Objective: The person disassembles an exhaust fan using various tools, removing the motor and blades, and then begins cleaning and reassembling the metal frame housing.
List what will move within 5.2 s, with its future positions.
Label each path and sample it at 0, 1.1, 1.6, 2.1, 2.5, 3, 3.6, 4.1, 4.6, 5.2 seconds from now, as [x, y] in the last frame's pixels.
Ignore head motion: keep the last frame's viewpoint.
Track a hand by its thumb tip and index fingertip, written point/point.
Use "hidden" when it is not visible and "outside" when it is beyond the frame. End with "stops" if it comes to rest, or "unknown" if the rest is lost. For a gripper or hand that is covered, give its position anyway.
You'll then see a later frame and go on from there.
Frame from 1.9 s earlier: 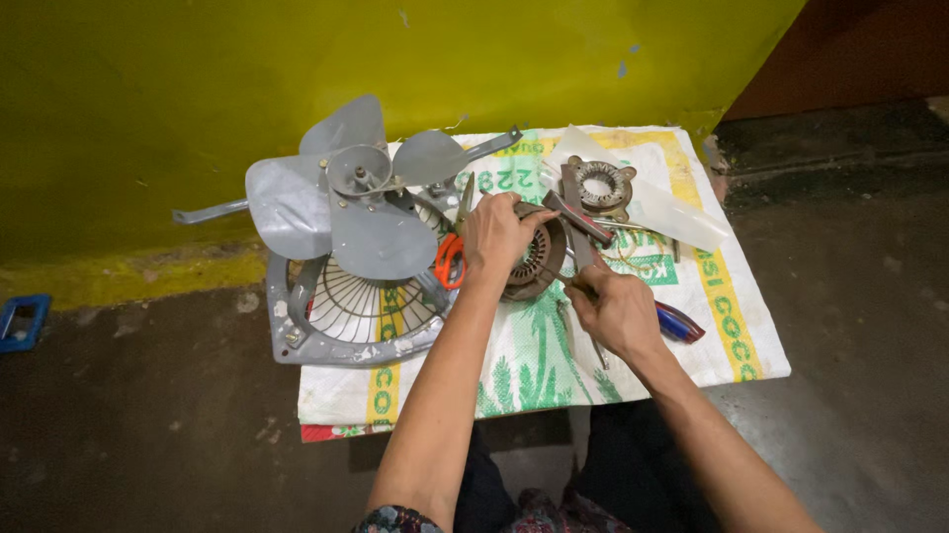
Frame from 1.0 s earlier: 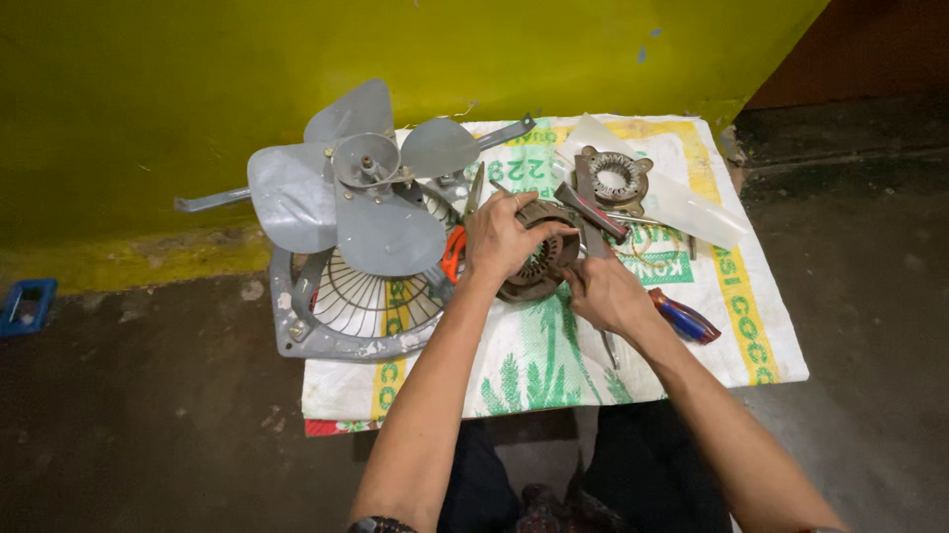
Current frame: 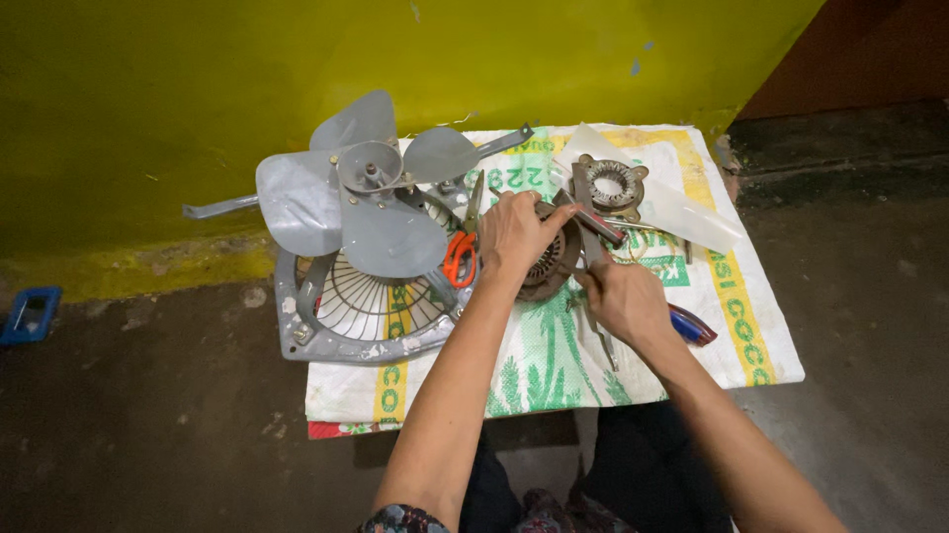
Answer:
rusty round motor housing with stator: [544, 255] [538, 255] [524, 254] [534, 246] [539, 245] [538, 244] [535, 248] [538, 246] stops
left hand: [578, 210]/[533, 211] [566, 221]/[527, 201] [558, 217]/[514, 217] [569, 207]/[537, 195] [558, 199]/[525, 186] [565, 203]/[532, 189] [570, 235]/[542, 193] [567, 232]/[543, 194] [563, 218]/[519, 183] [567, 199]/[537, 187]
right hand: [584, 277]/[597, 281] [571, 267]/[593, 284] [589, 271]/[598, 280] [575, 273]/[588, 275] [573, 274]/[581, 276] [568, 275]/[583, 279] [554, 269]/[567, 287] [555, 270]/[562, 280] [585, 275]/[597, 281] [567, 271]/[574, 268]

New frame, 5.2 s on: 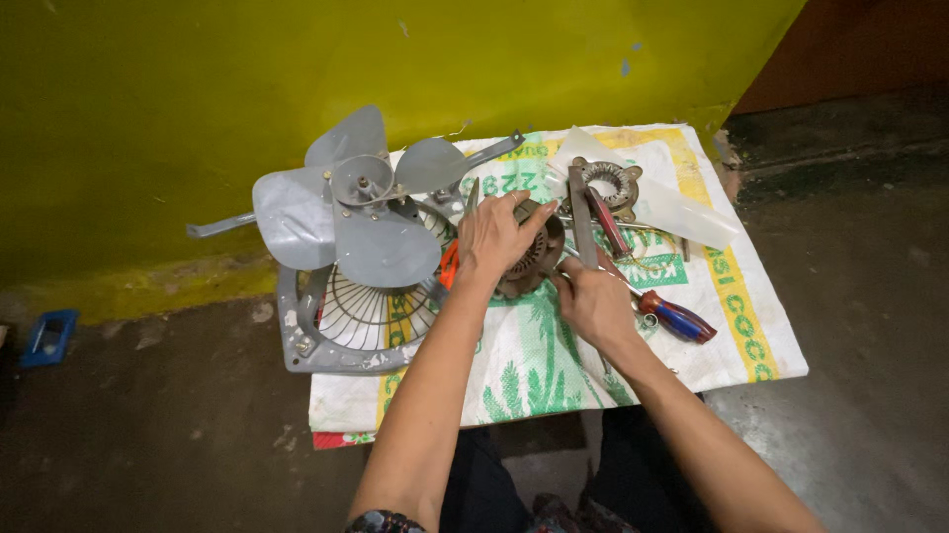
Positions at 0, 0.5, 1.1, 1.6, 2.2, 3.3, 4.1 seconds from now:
rusty round motor housing with stator: [531, 250] [529, 252] [516, 236] [527, 234] [536, 218] stops
grey exhaust fan with frame: [368, 253] [368, 253] [368, 253] [368, 253] [368, 253] [376, 251] [389, 262]
small screwdriver with brownish handle: [560, 272] [571, 265] [583, 257] hidden hidden [555, 282] [555, 282]
long flat metal file: [584, 244] [584, 244] [584, 244] [575, 235] [587, 207] [584, 263] [584, 263]
left hand: [553, 207]/[524, 197] [562, 227]/[522, 202] [536, 208]/[469, 166] [514, 203]/[505, 200] [523, 218]/[493, 185] [459, 298]/[442, 279] [471, 271]/[481, 280]
right hand: [558, 278]/[566, 275] [553, 270]/[550, 269] [595, 264]/[600, 269] [559, 252]/[586, 221] [536, 239]/[573, 199] [482, 310]/[487, 307] [493, 311]/[493, 298]

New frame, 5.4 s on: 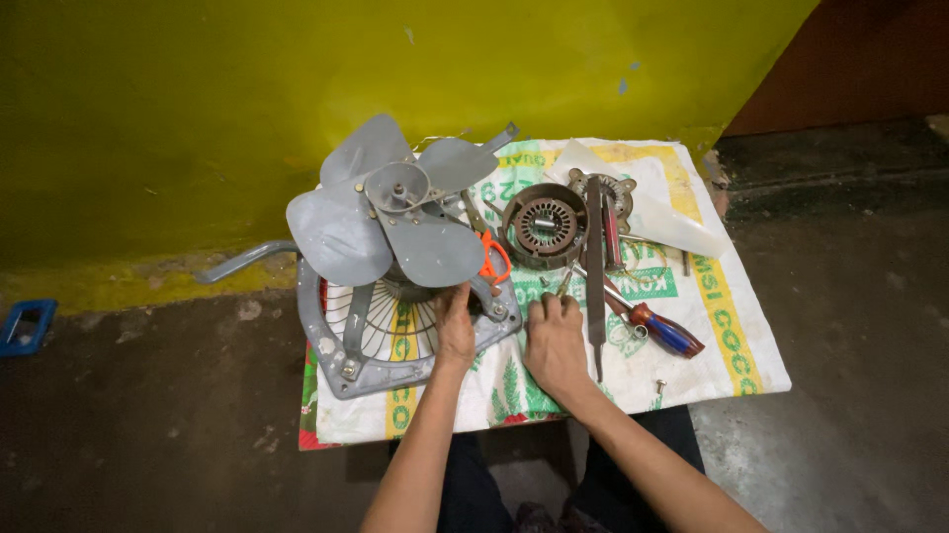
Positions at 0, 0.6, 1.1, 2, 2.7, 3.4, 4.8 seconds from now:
rusty round motor housing with stator: [544, 225] [544, 225] [542, 216] [536, 208] [536, 211] [495, 204] [526, 238]
T-handle socket wrench: [645, 240] [645, 240] [610, 233] [606, 241] [632, 235] [498, 177] [494, 258]
left hand: [463, 277]/[480, 281] [467, 272]/[476, 273] [575, 257]/[561, 229] [538, 236]/[560, 212] [542, 235]/[562, 215] [543, 244]/[538, 238] [506, 288]/[502, 277]
right hand: [531, 324]/[534, 304] [612, 237]/[626, 224] [621, 249]/[621, 226] [619, 245]/[620, 233] [643, 217]/[642, 229] [528, 229]/[529, 220] [496, 234]/[491, 226]

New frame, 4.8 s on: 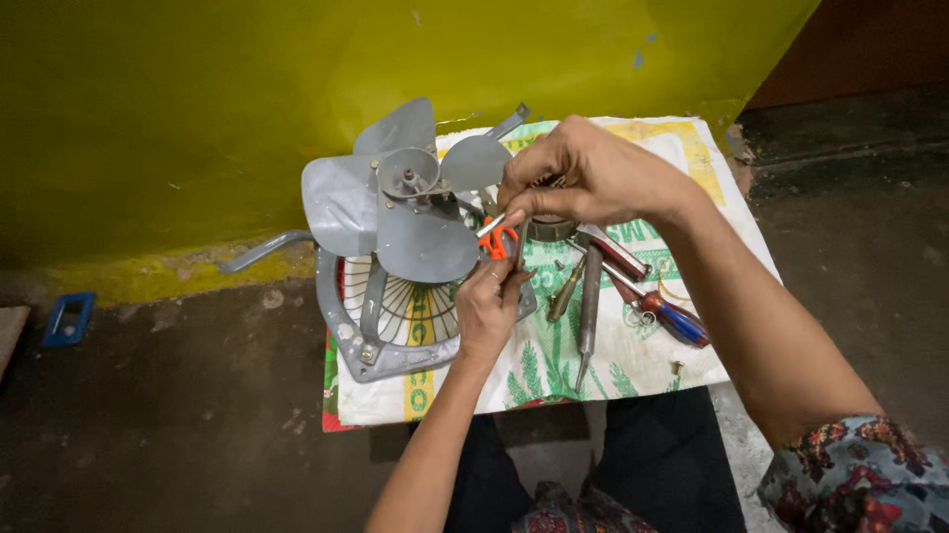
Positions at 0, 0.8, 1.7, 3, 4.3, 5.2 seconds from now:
T-handle socket wrench: [520, 230] [521, 221] [516, 205] [504, 226] [493, 200] [496, 205]
left hand: [523, 274]/[520, 262] [513, 300]/[508, 274] [518, 266]/[517, 257] [519, 257]/[512, 264] [520, 249]/[513, 239] [514, 230]/[513, 224]
right hand: [515, 217]/[509, 209] [516, 194]/[522, 183] [509, 177]/[465, 130] [475, 224]/[512, 203] [470, 176]/[529, 184] [477, 167]/[533, 178]

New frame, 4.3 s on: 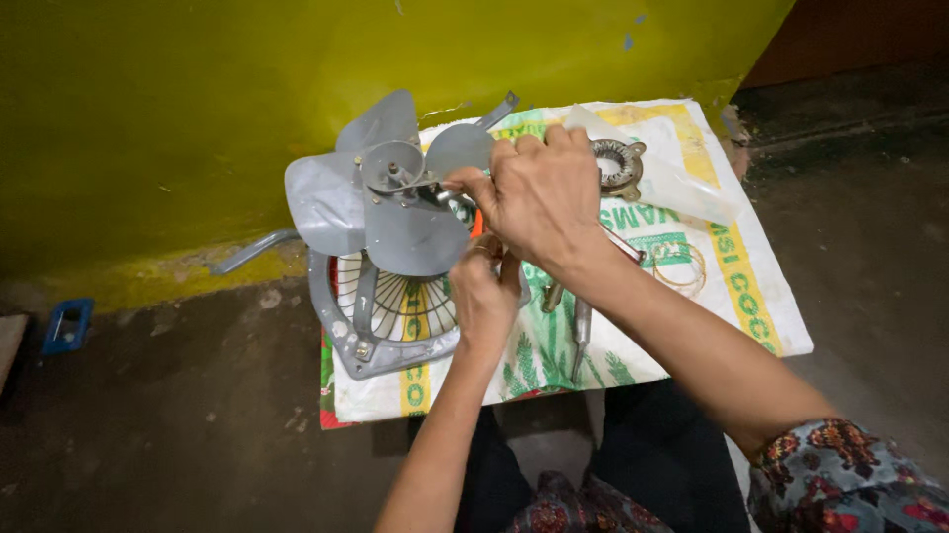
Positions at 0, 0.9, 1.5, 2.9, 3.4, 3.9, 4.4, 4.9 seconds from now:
T-handle socket wrench: [482, 200] [485, 205] [497, 199] [490, 204] [488, 198] [473, 198] [524, 211] [508, 207]
left hand: [512, 248]/[505, 238] [505, 230]/[503, 223] [505, 235]/[519, 215] [515, 229]/[512, 222] [475, 187]/[493, 188] [443, 139]/[447, 130] [493, 112]/[508, 96] [476, 109]/[495, 104]
right hand: [457, 177]/[517, 182] [463, 167]/[520, 176] [482, 182]/[467, 203] [474, 158]/[496, 171] [468, 182]/[500, 185] [490, 221]/[499, 209] [579, 204]/[484, 200] [517, 269]/[523, 249]

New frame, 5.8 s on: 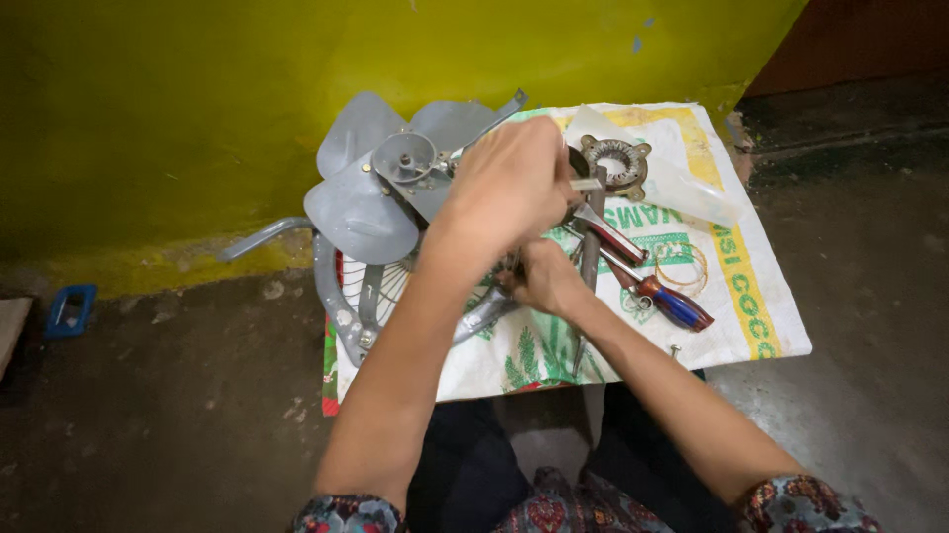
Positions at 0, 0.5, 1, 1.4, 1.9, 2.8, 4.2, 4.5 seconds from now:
T-handle socket wrench: [571, 187] [574, 213] [532, 168] [556, 178] [519, 170] [532, 175] [535, 204] [530, 189]
left hand: [566, 189]/[559, 174] [591, 204]/[586, 189] [542, 164]/[553, 158] [542, 147]/[567, 173] [502, 163]/[534, 177] [520, 171]/[543, 181] [529, 273]/[524, 228] [517, 279]/[513, 227]
right hand: [509, 279]/[511, 265] [521, 284]/[513, 261] [515, 287]/[514, 270] [519, 281]/[513, 266] [516, 289]/[517, 270] [518, 287]/[516, 276] [522, 217]/[531, 182] [528, 204]/[542, 163]

